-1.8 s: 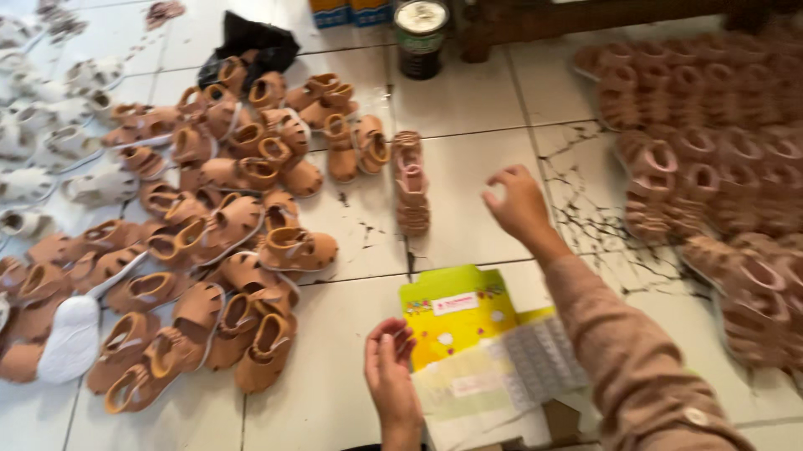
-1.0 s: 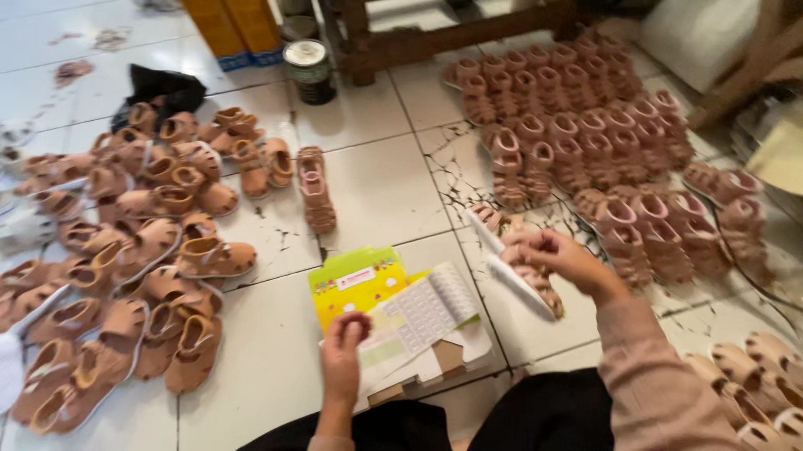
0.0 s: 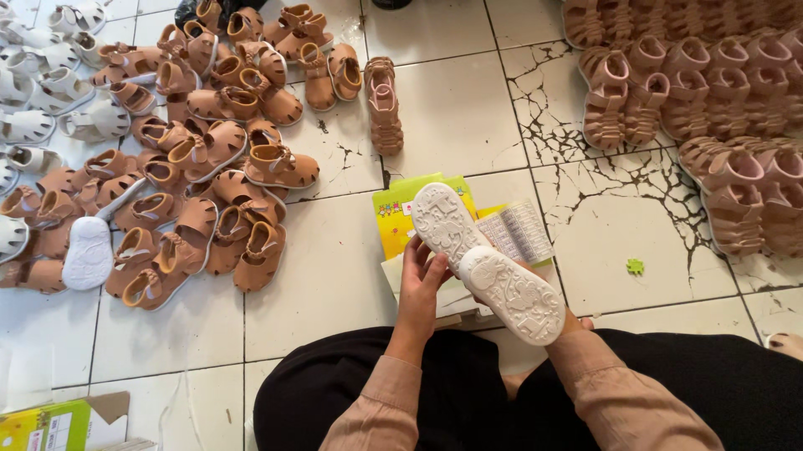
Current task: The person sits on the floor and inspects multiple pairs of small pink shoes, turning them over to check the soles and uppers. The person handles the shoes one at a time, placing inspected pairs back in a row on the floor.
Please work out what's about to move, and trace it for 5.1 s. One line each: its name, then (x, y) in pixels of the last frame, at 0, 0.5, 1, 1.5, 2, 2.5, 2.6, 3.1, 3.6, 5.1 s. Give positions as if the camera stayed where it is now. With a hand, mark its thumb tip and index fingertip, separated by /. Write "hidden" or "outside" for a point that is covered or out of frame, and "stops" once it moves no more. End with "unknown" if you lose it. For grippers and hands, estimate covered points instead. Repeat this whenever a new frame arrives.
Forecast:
pink strappy sandal: (447, 228) (396, 237) (410, 232) (414, 231) (417, 230) (412, 229) (412, 229) (427, 239) (445, 248) (433, 246)
pink strappy sandal: (512, 296) (505, 354) (489, 351) stops
left hand: (442, 256)/(428, 229) (378, 244)/(385, 214) (441, 258)/(375, 215) (445, 257)/(380, 213) (446, 256)/(380, 212) (444, 256)/(376, 216) (445, 256)/(377, 217) (390, 245)/(436, 229) (410, 249)/(449, 235) (402, 251)/(440, 244)
right hand: (490, 271)/(468, 250) (490, 337)/(473, 311) (478, 272)/(470, 253) (476, 269)/(475, 256) (476, 268)/(475, 256) (474, 270)/(481, 261) (474, 271)/(482, 261) (482, 258)/(474, 242) (482, 265)/(464, 248) (481, 272)/(446, 252)

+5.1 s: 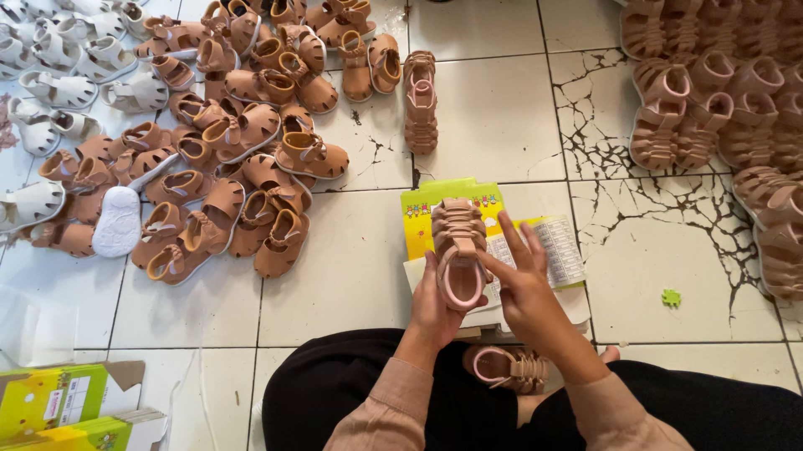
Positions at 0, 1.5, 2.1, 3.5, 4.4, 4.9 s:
pink strappy sandal: (459, 253) (413, 237) (426, 239) (433, 133) stops
nested pair of pink sandals: (422, 101) (418, 99) (418, 49) (423, 56) stops
sheet of size stickers: (499, 266) (499, 266) (499, 266) (499, 266) (560, 286) (557, 268)
stack of flat green-yellow shoe boxes: (479, 251) (479, 251) (479, 251) (489, 260) (524, 257) (537, 251)
left hand: (427, 254)/(466, 251) (394, 244)/(420, 225) (410, 235)/(431, 220) (434, 256)/(404, 243) (486, 256)/(456, 234) (517, 374)/(541, 354)
right hand: (507, 287)/(474, 262) (408, 117)/(425, 75) (411, 60)/(427, 30) (458, 184)/(460, 141) (574, 321)/(563, 256) (593, 295)/(586, 239)

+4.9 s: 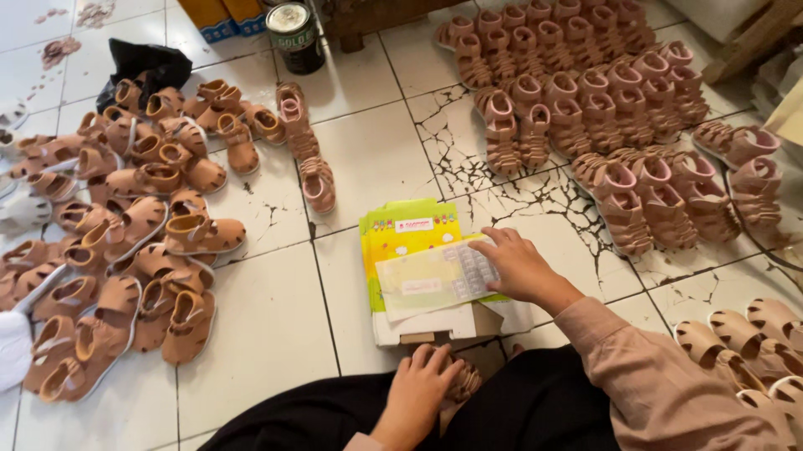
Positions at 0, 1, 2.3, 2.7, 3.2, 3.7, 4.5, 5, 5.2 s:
pink strappy sandal: (454, 378) (391, 314) (394, 310) (395, 305) (388, 301) (384, 299) (375, 300) stops
sheet of size stickers: (439, 277) (448, 268) (462, 274) (463, 273) (458, 274) (450, 278) stops
left hand: (441, 384)/(456, 359) (377, 329)/(373, 298) (396, 339)/(373, 287) (414, 343)/(370, 282) (405, 337)/(364, 280) (403, 337)/(358, 279) (400, 338)/(349, 278) stops
right hand: (487, 292)/(468, 245) (456, 262)/(464, 246) (470, 264)/(474, 258) (468, 264)/(478, 254) (464, 276)/(468, 260) (448, 285)/(443, 271) (424, 312)/(393, 296) stops

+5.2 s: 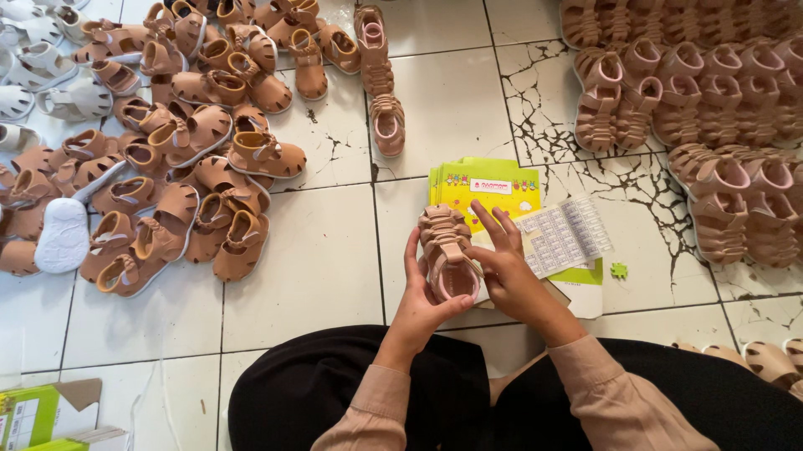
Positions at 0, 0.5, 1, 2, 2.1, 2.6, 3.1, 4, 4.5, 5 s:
pink strappy sandal: (448, 256) (442, 252) (452, 232) (399, 23) stops
stack of flat green-yellow shoe boxes: (504, 232) (504, 232) (504, 232) (504, 232) (504, 232) (502, 247) (504, 245) (469, 260) (472, 267) (441, 238)
left hand: (471, 299)/(416, 227) (460, 294)/(409, 225) (446, 248)/(415, 207) (398, 220)/(399, 210) (393, 216)/(395, 207) (430, 239)/(429, 226) (428, 239)/(426, 228) (391, 282)/(373, 266) (408, 273)/(396, 271) (404, 237)/(391, 217)
right hand: (489, 272)/(462, 256) (487, 271)/(453, 255) (478, 241)/(462, 226) (444, 36)/(446, 23) (476, 63)/(473, 47) (729, 207)/(737, 198) (592, 301)/(571, 293) (608, 290)/(599, 280) (563, 200)/(557, 178) (380, 98)/(381, 43)

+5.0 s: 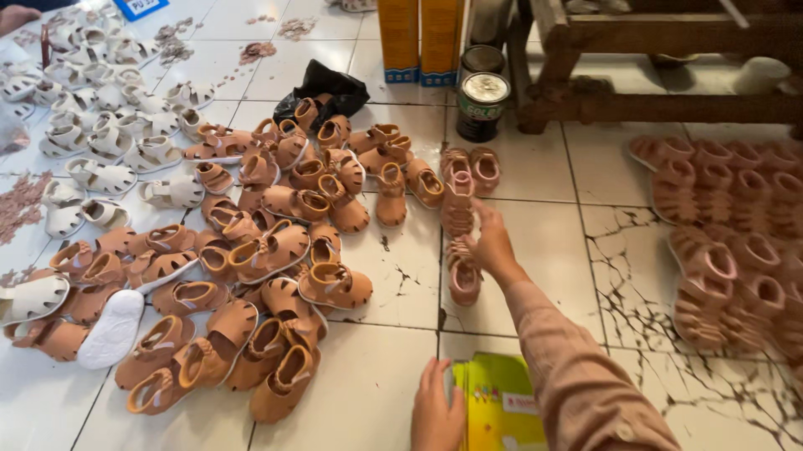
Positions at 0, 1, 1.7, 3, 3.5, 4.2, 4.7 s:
pink strappy sandal: (463, 271) (463, 271) (462, 271) (455, 254) stops
pink strappy sandal: outside outside outside outside (541, 436) (471, 411) (473, 444)
stack of flat green-yellow shoe boxes: (504, 407) (500, 401) (520, 402) outside stops
left hand: (457, 386)/(444, 356) (470, 407)/(455, 376) (471, 406)/(455, 374) (427, 374)/(418, 348) outside/(540, 432) outside/(435, 394) outside/(472, 432)
right hand: (455, 238)/(466, 190) (483, 182)/(496, 150) (455, 306)/(451, 266) outside outside outside outside

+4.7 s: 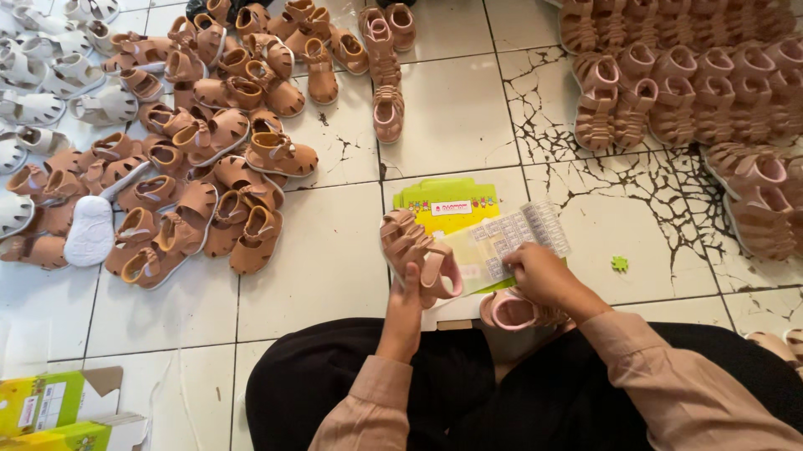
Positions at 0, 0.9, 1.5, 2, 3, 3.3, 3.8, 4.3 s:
pink strappy sandal: (419, 253) (449, 239) (448, 238) (460, 237) stops
left hand: (407, 263)/(421, 251) (430, 240)/(461, 233) (428, 237)/(462, 232) (438, 229)/(473, 227) stops
right hand: (514, 264)/(504, 261) (522, 277)/(500, 266) (521, 278)/(500, 264) (521, 283)/(498, 270) (512, 276)/(502, 267) (510, 274)/(505, 268) (499, 270)/(507, 271) (502, 279)/(505, 275)

